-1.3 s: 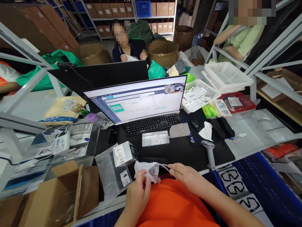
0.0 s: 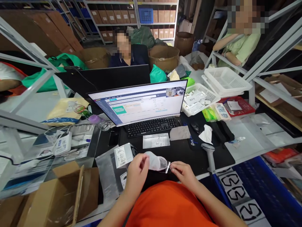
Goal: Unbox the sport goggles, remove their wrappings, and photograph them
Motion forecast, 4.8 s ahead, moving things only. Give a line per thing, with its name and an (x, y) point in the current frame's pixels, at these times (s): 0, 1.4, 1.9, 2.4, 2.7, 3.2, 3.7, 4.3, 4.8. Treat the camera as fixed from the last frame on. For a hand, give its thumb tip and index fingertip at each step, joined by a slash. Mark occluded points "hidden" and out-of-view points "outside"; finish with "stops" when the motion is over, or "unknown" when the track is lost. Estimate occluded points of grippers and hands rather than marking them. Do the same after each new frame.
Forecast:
goggles in white wrapping: (156, 162) (156, 166) (167, 177) (174, 162) (177, 160) (179, 160) (178, 155) (196, 147) (212, 151)
left hand: (152, 160)/(154, 166) (167, 191)/(167, 186) (152, 171)/(161, 165) (163, 165)/(166, 162) (175, 159)/(177, 159) (179, 169)/(174, 163) (181, 164)/(182, 160) (185, 150)/(188, 147) (194, 134)/(190, 132)
right hand: (172, 169)/(168, 171) (167, 167)/(161, 168) (172, 172)/(171, 177) (176, 165)/(177, 148) (183, 144)/(179, 143) (186, 143)/(185, 146) (181, 154)/(179, 157) (201, 150)/(200, 150) (218, 154)/(217, 155)

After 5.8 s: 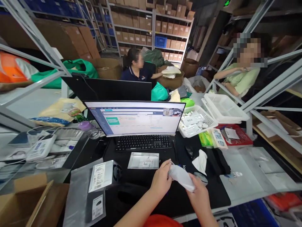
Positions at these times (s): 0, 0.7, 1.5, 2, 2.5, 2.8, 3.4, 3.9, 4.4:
goggles in white wrapping: (182, 177) (167, 199) (162, 211) (160, 220) outside (179, 222) (175, 212) (168, 215) (161, 219)
gray pouch with blue drawstring: (168, 166) (152, 177) (142, 191) (134, 202) (146, 215) (166, 210) (158, 203) (153, 206) (159, 207)
left hand: (166, 177)/(174, 165) (152, 198)/(164, 181) unknown
right hand: (186, 184)/(184, 175) (167, 204)/(160, 199) unknown

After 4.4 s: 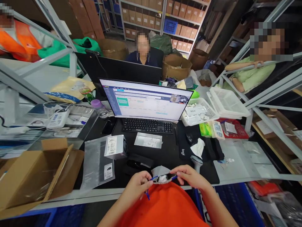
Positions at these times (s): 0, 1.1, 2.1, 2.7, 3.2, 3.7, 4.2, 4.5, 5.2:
gray pouch with blue drawstring: (161, 173) (169, 170) (167, 170) (174, 159) (183, 170) (171, 173) (170, 161) (155, 157) (140, 166)
black goggles case: (140, 163) (140, 163) (140, 163) (140, 163) (140, 163) (140, 163) (140, 163) (148, 166) (151, 171)
left hand: (157, 181)/(151, 183) (145, 197)/(139, 200) (149, 188)/(143, 195) (168, 191)/(164, 190) (183, 188)/(182, 191) (175, 174)/(174, 174) (127, 178)/(134, 174) (141, 171)/(145, 170) (144, 175)/(146, 172)
right hand: (175, 172)/(169, 173) (190, 167)/(190, 166) (193, 165)/(192, 165) (173, 151)/(175, 155) (171, 180)/(166, 173) (175, 180)/(164, 165) (176, 157)/(177, 145) (162, 153)/(166, 141) (148, 162)/(145, 162)

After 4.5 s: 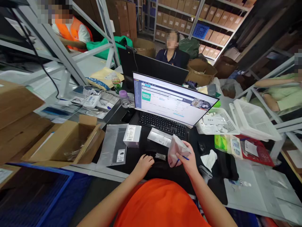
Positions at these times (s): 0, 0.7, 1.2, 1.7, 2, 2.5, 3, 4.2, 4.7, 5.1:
gray pouch with blue drawstring: (177, 151) (154, 158) (160, 158) (168, 160) (168, 160) (168, 160) (168, 160) hidden hidden hidden
black goggles case: (157, 161) (158, 167) (158, 167) (158, 168) (158, 169) (161, 167) (160, 164) (157, 164) (159, 164) (164, 168)
left hand: (149, 164)/(153, 164) (151, 168)/(154, 166) (151, 169)/(153, 164) (150, 170)/(150, 166) (150, 170)/(151, 168) (155, 169)/(161, 155) (155, 167)/(162, 151) (148, 163)/(152, 162) (160, 167)/(157, 168) (166, 159)/(164, 164)
right hand: (176, 152)/(181, 142) (157, 158)/(154, 157) (165, 166)/(162, 157) (168, 177)/(166, 168) (166, 179)/(164, 170) (169, 175)/(167, 169) (161, 173)/(162, 151) (159, 174)/(160, 157) (160, 172)/(159, 156) (166, 170)/(161, 157)

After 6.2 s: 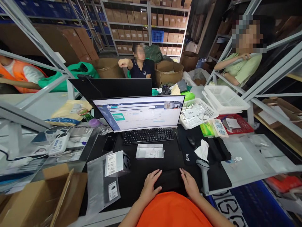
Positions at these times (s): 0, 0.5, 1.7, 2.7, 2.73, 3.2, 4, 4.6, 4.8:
black goggles case: (170, 180) (172, 175) (182, 170) (160, 166) (160, 166) (155, 168) (164, 164) (169, 176) (167, 175)
white inner box tray: (150, 151) (150, 151) (156, 159) (161, 166) (160, 167) (156, 169) (159, 165) (170, 177) (169, 176)
box sleeve with goggles picture: (117, 163) (117, 163) (117, 163) (117, 163) (117, 163) (117, 163) (128, 173) (144, 180) (144, 179)
left hand: (159, 188)/(161, 171) (165, 196)/(168, 164) (150, 168)/(151, 172) (153, 176)/(152, 166) (153, 176)/(152, 166) (149, 171)/(146, 162) (115, 180)/(112, 176) (133, 182)/(130, 174) (132, 183)/(129, 174)
right hand: (181, 172)/(176, 168) (178, 157)/(174, 161) (192, 162)/(194, 154) (171, 164)/(172, 166) (171, 164)/(172, 166) (163, 179)/(163, 173) (170, 177)/(174, 175) (178, 186)/(177, 181) (176, 186)/(173, 179)

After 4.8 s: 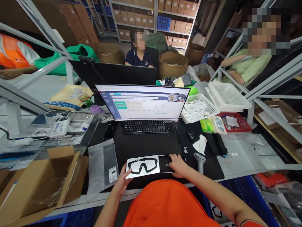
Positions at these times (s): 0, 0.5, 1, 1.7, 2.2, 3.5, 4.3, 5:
black goggles case: (166, 164) (164, 170) (172, 155) hidden hidden hidden hidden hidden
white inner box tray: (167, 165) (167, 169) (174, 155) hidden hidden hidden hidden hidden
box sleeve with goggles picture: (143, 166) (140, 172) (145, 165) (150, 158) (140, 155) (159, 153) (154, 162) (154, 162)
gray barcode scanner: (200, 161) (200, 161) (200, 161) (200, 161) (200, 161) (183, 173) (171, 175) (164, 173)
clear plastic bag with label: (102, 166) (102, 166) (102, 166) (102, 166) (102, 166) (102, 166) (100, 164) (108, 163)
left hand: (132, 168)/(129, 161) (130, 172)/(127, 163) (135, 168)/(130, 160) (143, 168)/(131, 158) (138, 166)/(130, 154) (162, 170)/(166, 161) (115, 169)/(110, 166) (107, 167)/(106, 166)
right hand: (173, 174)/(171, 168) (172, 178)/(169, 172) (164, 172)/(166, 168) (160, 157)/(167, 136) (196, 164)/(199, 158) (182, 184)/(176, 176) (177, 186)/(168, 170) (173, 183)/(163, 175)

